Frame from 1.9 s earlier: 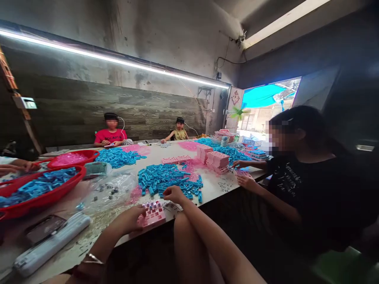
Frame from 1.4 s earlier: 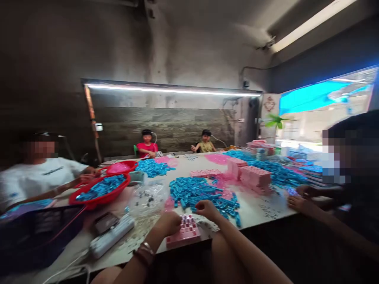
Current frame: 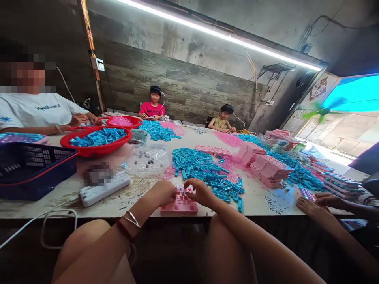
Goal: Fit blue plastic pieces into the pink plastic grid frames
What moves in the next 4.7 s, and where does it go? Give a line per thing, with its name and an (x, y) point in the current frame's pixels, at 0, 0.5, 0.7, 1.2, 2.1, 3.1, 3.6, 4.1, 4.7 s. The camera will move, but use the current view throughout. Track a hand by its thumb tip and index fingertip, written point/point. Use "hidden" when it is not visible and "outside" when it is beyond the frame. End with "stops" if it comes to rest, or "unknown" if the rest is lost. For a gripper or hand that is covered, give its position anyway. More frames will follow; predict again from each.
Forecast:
left hand: (171, 197)/(174, 200) (164, 162)/(158, 151) (171, 176)/(172, 174) (185, 193)/(186, 188) (185, 192)/(185, 189) (183, 191)/(184, 190) (176, 188)/(182, 186) (179, 192)/(186, 193) (148, 170)/(154, 167)
right hand: (188, 193)/(185, 189) (185, 194)/(183, 193) (184, 193)/(182, 194) (184, 194)/(181, 197) (183, 192)/(184, 195) (183, 193)/(184, 195) (185, 189)/(182, 185) (184, 200)/(183, 201) (181, 206)/(182, 201)

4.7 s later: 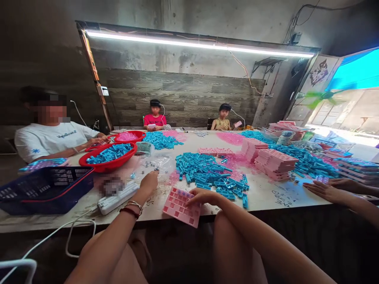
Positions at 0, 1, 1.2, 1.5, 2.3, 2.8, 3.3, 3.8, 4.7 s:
left hand: (154, 178)/(159, 174) (172, 179)/(174, 176) (175, 183)/(179, 180) (178, 188)/(181, 182) (180, 195)/(185, 195) (180, 193)/(186, 196) (180, 191)/(182, 196) stops
right hand: (185, 207)/(187, 203) (174, 187)/(171, 185) (177, 184)/(175, 184) (189, 182)/(185, 182) (192, 197)/(191, 195) stops

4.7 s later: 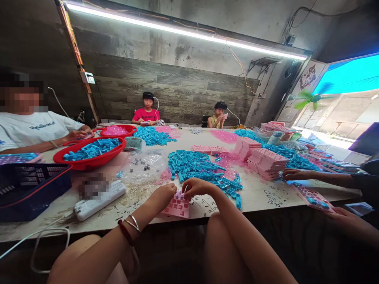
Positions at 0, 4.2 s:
left hand: (168, 193)/(173, 196) (177, 196)/(177, 194)

